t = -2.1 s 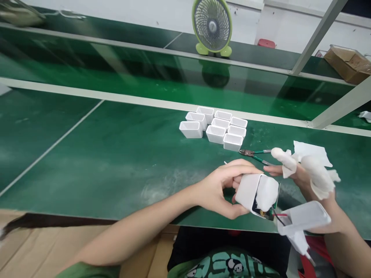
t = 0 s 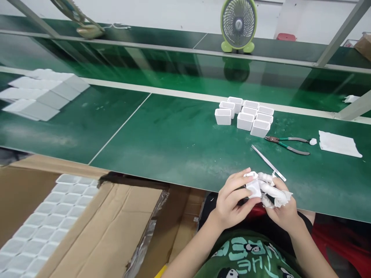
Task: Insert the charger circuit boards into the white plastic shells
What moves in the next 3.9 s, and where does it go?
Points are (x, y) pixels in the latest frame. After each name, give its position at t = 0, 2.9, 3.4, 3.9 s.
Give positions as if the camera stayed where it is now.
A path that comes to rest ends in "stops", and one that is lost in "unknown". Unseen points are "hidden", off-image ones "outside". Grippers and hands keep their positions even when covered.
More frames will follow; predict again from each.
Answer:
charger circuit board with white plug cap: (253, 185) hidden (326, 179) (317, 175)
white plastic charger shell: (259, 188) hidden (328, 206) (308, 201)

